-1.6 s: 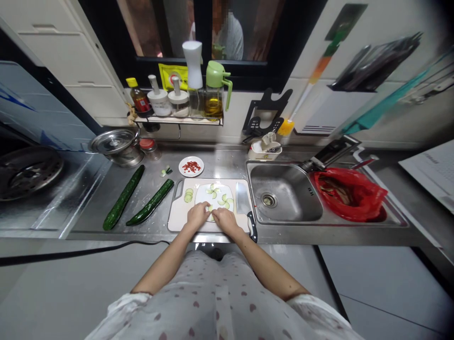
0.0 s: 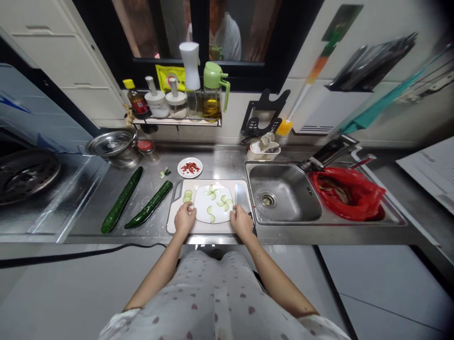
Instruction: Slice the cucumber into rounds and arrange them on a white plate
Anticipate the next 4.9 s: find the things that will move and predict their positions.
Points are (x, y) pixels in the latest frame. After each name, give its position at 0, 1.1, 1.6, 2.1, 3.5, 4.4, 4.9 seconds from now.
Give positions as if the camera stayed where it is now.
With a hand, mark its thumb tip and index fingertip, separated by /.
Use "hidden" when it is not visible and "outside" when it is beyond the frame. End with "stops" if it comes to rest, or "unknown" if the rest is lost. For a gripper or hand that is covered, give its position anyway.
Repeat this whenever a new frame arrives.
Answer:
thin cucumber slice: (187, 199) (194, 202) (208, 205) (206, 206) (208, 210) stops
left hand: (193, 209)/(192, 204) (192, 200)/(189, 199) (207, 204)/(205, 203) (205, 205)/(203, 198) (205, 212)/(203, 209) (206, 214)/(205, 213) (209, 213)/(207, 214)
right hand: (233, 212)/(233, 208) (229, 210)/(227, 206) (212, 205)/(210, 206) (211, 206)/(209, 207) (213, 208)/(212, 209) stops

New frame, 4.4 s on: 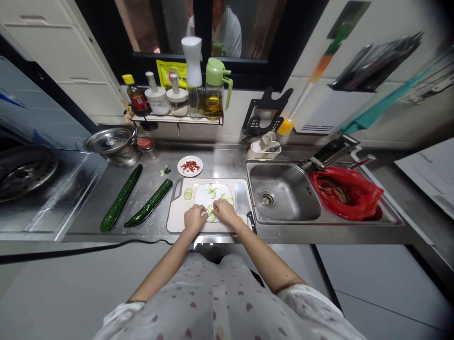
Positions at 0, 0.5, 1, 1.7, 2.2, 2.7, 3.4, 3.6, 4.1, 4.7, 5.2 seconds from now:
thin cucumber slice: (187, 196) (187, 196) (187, 196) (187, 196) (187, 196) (190, 194) (202, 197) stops
left hand: (206, 213)/(205, 212) (209, 212)/(207, 213) (211, 210)/(209, 212) (210, 209)/(209, 211) (188, 197)/(182, 195) (191, 195)/(189, 194) (197, 193)/(195, 195) (198, 191)/(200, 194) (201, 196)/(197, 189) (199, 198)/(197, 191) (198, 199)/(200, 192)
right hand: (215, 209)/(214, 210) (215, 210)/(215, 210) (216, 210)/(216, 210) (215, 210)/(216, 210) (218, 207)/(217, 204) (219, 206)/(217, 204) (207, 196)/(206, 197) (207, 195)/(206, 197) (206, 199)/(205, 201) stops

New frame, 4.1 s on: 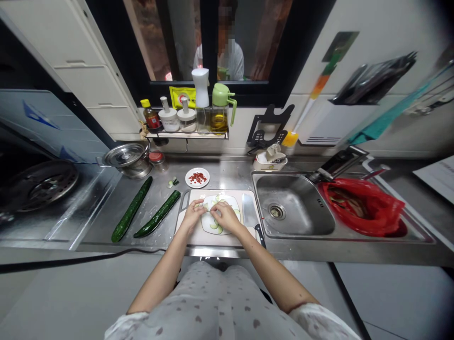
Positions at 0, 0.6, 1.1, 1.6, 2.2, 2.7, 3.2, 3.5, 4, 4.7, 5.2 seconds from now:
thin cucumber slice: (196, 202) (196, 202) (196, 202) (196, 202) (196, 202) (196, 202) (196, 202) (196, 202) (196, 202) (212, 215) (209, 217)
left hand: (208, 208)/(204, 201) (206, 210)/(204, 203) (204, 210)/(206, 203) (205, 210)/(206, 206) (206, 209)/(207, 206) (207, 210)/(208, 205) (200, 207)/(198, 202) (195, 203)/(192, 201) (193, 204)/(194, 202) (213, 216)/(212, 210) (207, 210)/(211, 213)
right hand: (212, 211)/(211, 213) (212, 213)/(210, 215) (211, 212)/(211, 214) (210, 216)/(210, 215) (210, 216)/(210, 215) (211, 217)/(211, 216) (216, 214)/(215, 211) (225, 215)/(223, 215) (231, 216)/(227, 216) (215, 217)/(215, 218) (213, 214)/(212, 215)

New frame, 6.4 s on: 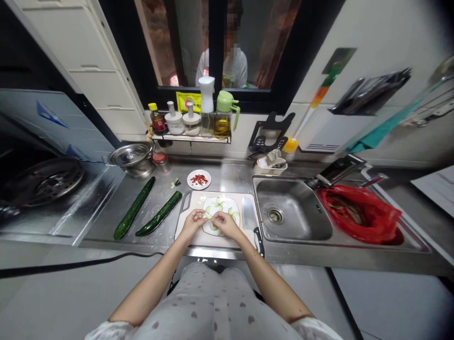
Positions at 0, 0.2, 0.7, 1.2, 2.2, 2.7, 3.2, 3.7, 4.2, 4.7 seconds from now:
left hand: (209, 218)/(205, 212) (209, 216)/(203, 214) (207, 216)/(204, 212) (205, 215)/(206, 212) (206, 214)/(206, 211) (206, 213)/(205, 211) (206, 211)/(206, 210) (192, 225)/(183, 217) (197, 228)/(184, 218) (197, 229)/(185, 218)
right hand: (212, 219)/(213, 222) (212, 217)/(212, 217) (213, 212)/(212, 212) (212, 211)/(212, 212) (214, 209)/(213, 209) (213, 210)/(214, 211) (213, 210)/(214, 211) (216, 193)/(215, 195) (211, 183)/(209, 183) (209, 181)/(207, 179)

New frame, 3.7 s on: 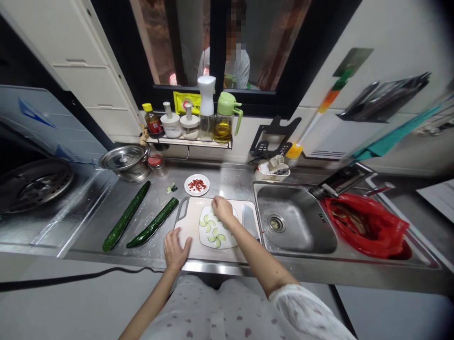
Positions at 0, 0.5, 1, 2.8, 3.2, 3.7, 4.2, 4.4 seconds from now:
small red chili piece: hidden hidden hidden hidden (213, 191) (211, 198) (214, 204) (215, 204)
left hand: (188, 236)/(178, 227) (193, 239)/(180, 227) (193, 240)/(180, 227) (192, 239)/(181, 228) (195, 216)/(196, 213) (209, 202)/(210, 204) (211, 203)/(212, 205) (213, 203)/(214, 204)
right hand: (214, 201)/(213, 202) (209, 190)/(207, 189) (207, 187)/(205, 184) unknown

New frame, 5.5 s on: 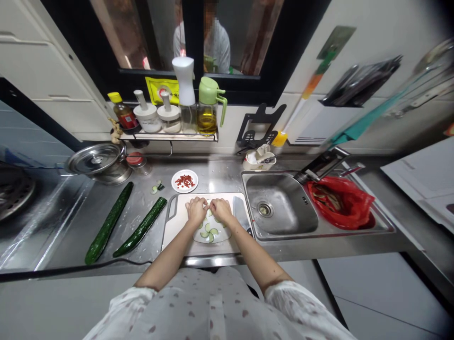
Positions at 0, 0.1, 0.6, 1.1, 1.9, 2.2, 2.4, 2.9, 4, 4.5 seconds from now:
small red chili piece: hidden hidden hidden hidden hidden hidden hidden hidden (186, 175) (205, 197)
left hand: (207, 205)/(206, 205) (207, 205)/(206, 205) (206, 205)/(204, 204) (208, 205)/(206, 205) (197, 198)/(196, 198) (186, 193)/(186, 193) (184, 188)/(183, 188) (182, 179)/(183, 181) (187, 174)/(186, 174) (205, 196)/(204, 192)
right hand: (211, 205)/(212, 207) (212, 205)/(212, 207) (214, 205)/(214, 204) (212, 205)/(212, 205) (220, 205)/(219, 206) (222, 211)/(221, 213) (223, 213)/(222, 216) (228, 218)/(228, 222) (226, 217)/(226, 220) (217, 202)/(214, 202)

